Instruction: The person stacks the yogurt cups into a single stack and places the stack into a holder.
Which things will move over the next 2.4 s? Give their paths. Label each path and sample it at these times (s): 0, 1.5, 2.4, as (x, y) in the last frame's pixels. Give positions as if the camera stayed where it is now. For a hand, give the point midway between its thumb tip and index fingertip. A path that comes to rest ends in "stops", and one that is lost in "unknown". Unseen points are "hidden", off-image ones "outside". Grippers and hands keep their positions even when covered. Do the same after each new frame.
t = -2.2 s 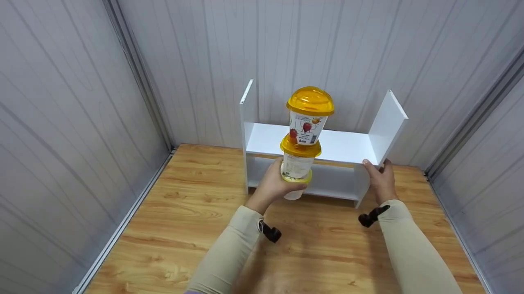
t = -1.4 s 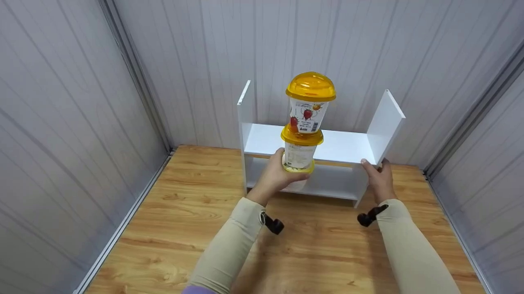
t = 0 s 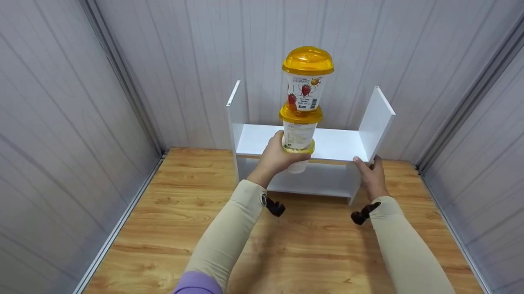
right hand: (363, 152) (361, 163) (360, 165)

